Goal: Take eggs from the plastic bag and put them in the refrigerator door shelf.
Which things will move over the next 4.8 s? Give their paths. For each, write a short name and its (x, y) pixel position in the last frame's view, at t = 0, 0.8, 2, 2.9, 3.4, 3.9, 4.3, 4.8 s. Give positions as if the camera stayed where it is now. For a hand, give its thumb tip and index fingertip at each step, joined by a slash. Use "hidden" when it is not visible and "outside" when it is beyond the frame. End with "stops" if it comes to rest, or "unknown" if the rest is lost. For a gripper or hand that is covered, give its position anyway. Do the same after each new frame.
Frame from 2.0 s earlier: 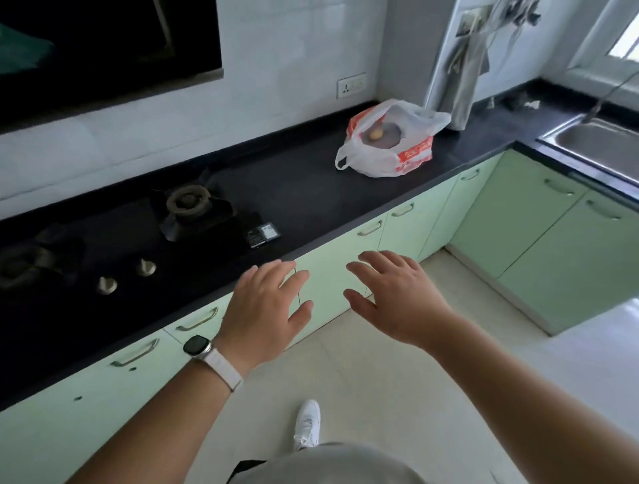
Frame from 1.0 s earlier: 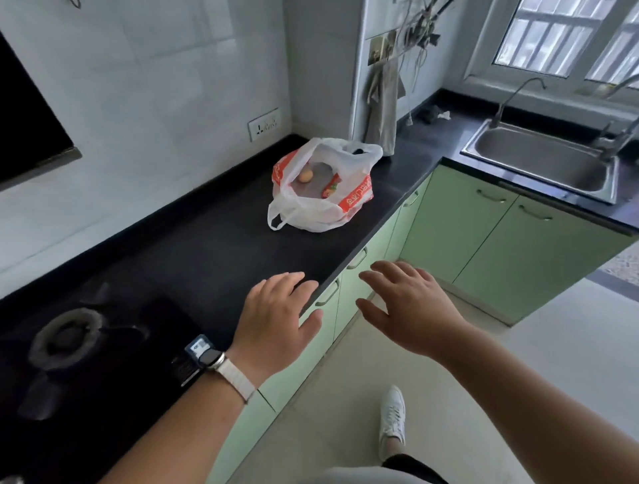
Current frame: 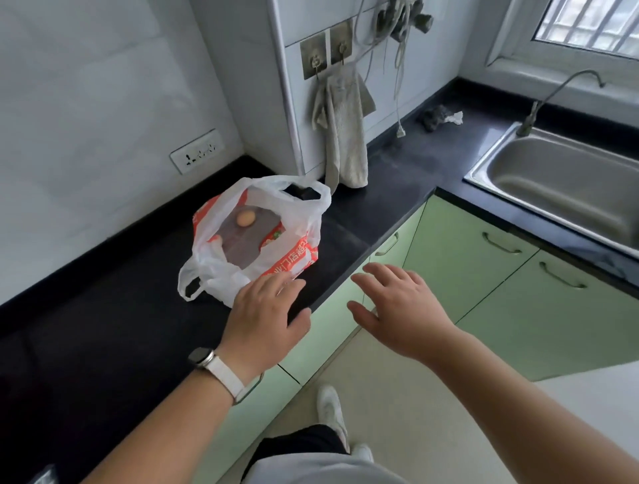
light brown egg: hidden hidden (214, 233) (226, 244) (227, 225) (226, 225) (227, 220) (220, 254)
light brown egg: (246, 218) (246, 218) (244, 219) (253, 231) (254, 210) (259, 206) (257, 197) (236, 220)
left hand: (306, 309)/(300, 285) (258, 236)/(250, 229) (223, 235)/(216, 235) (236, 245)/(224, 240) (239, 224)/(225, 218) (237, 221)/(229, 223) (239, 212)/(229, 216) (230, 242)/(216, 245)
right hand: (354, 305)/(360, 286) (296, 216)/(300, 209) (246, 220)/(235, 213) (250, 233)/(242, 225) (250, 216)/(245, 203) (250, 212)/(246, 202) (253, 200)/(244, 189) (233, 223)/(225, 215)

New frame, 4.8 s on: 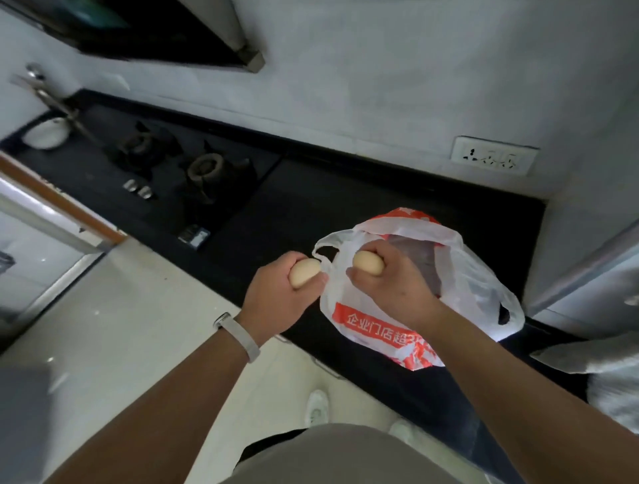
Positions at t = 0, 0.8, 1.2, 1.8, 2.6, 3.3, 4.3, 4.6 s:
light brown egg: (305, 272) (50, 354) outside outside outside outside outside outside
light brown egg: (368, 262) (75, 322) outside outside outside outside outside outside
left hand: (324, 275)/(314, 263) (16, 357)/(6, 361) outside outside outside outside outside outside
right hand: (347, 265)/(355, 252) (39, 345)/(45, 329) outside outside outside outside outside outside

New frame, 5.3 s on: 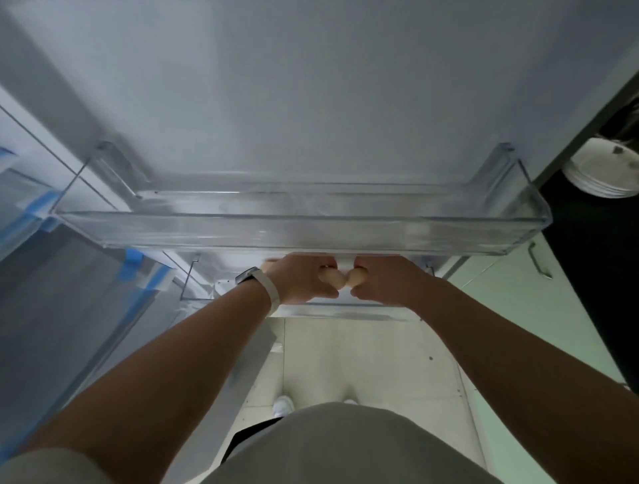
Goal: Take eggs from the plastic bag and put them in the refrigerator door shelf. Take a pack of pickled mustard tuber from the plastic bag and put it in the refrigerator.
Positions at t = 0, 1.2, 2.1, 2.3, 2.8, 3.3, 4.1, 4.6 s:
left hand: (339, 289)/(335, 274) (340, 280)/(337, 262) (341, 324)/(348, 295) (369, 365)/(381, 332) outside unknown
right hand: (351, 288)/(357, 277) (368, 278)/(365, 270) (377, 335)/(395, 316) (404, 396)/(430, 377) outside unknown

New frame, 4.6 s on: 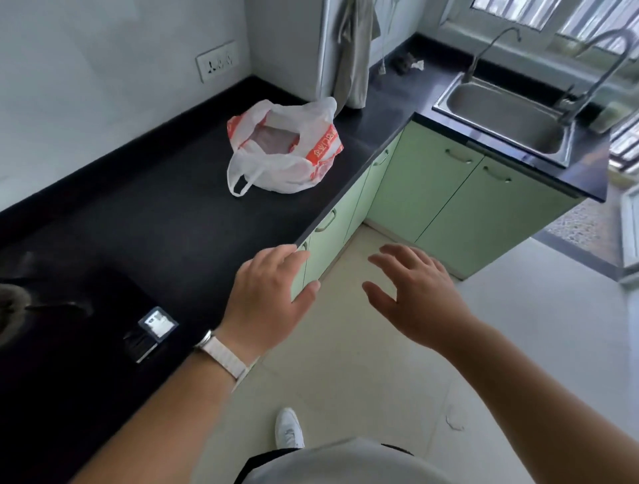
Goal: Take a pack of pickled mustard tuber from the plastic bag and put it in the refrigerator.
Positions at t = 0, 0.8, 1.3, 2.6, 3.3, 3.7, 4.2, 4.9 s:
red pickled mustard tuber packet: (294, 145) (294, 145) (294, 145) (294, 145) (307, 148) (309, 146) (300, 130) (290, 94)
left hand: (313, 281)/(301, 260) (324, 202)/(311, 194) (362, 149)/(346, 144) (307, 133)/(301, 133) (308, 141)/(293, 140) (309, 139)/(304, 145) (296, 126)/(294, 132) (304, 95)/(280, 92)
right hand: (366, 287)/(372, 262) (361, 187)/(361, 172) (393, 143)/(387, 135) (311, 129)/(302, 126) (326, 147)/(311, 140) (329, 147)/(314, 141) (328, 139)/(315, 135) (317, 73)/(301, 73)

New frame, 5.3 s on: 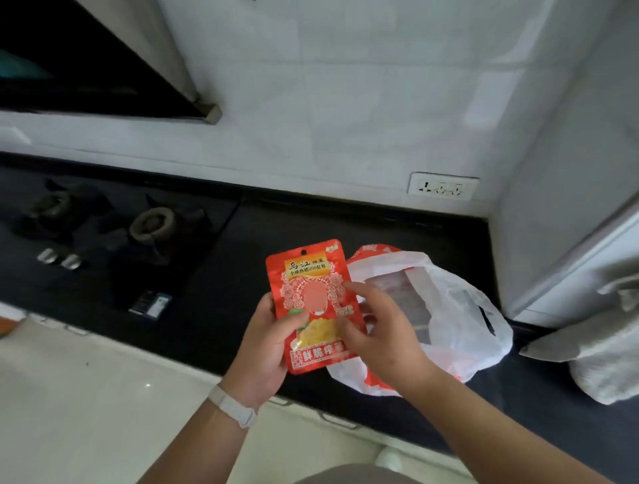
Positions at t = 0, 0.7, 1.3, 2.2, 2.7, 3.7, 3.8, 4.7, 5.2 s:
red pickled mustard tuber packet: (316, 305) outside outside outside outside outside outside outside outside
left hand: (313, 313)/(307, 288) outside outside outside outside outside outside outside outside
right hand: (335, 315)/(341, 284) outside/(8, 373) outside outside outside outside outside outside outside

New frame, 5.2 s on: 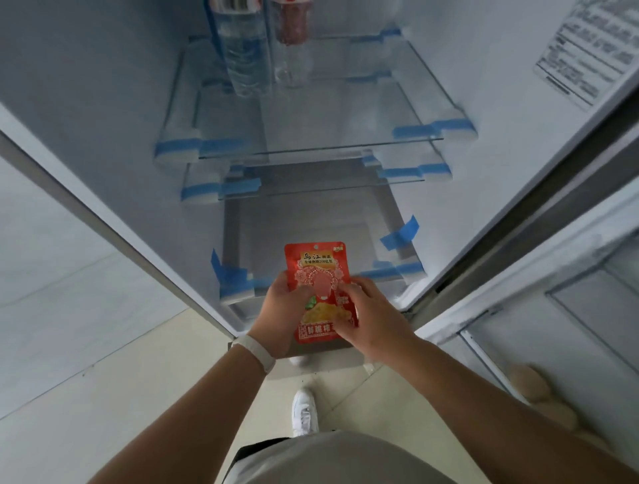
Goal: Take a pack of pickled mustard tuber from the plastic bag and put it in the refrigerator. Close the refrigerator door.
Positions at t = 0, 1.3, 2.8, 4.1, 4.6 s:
red pickled mustard tuber packet: (321, 291) (307, 260) (309, 216) (349, 278) hidden
left hand: (317, 284)/(317, 275) (295, 266)/(284, 248) (306, 248)/(306, 231) (509, 463)/(509, 419) outside
right hand: (326, 315)/(335, 284) (317, 281)/(322, 259) (321, 249)/(325, 232) outside/(572, 481) outside

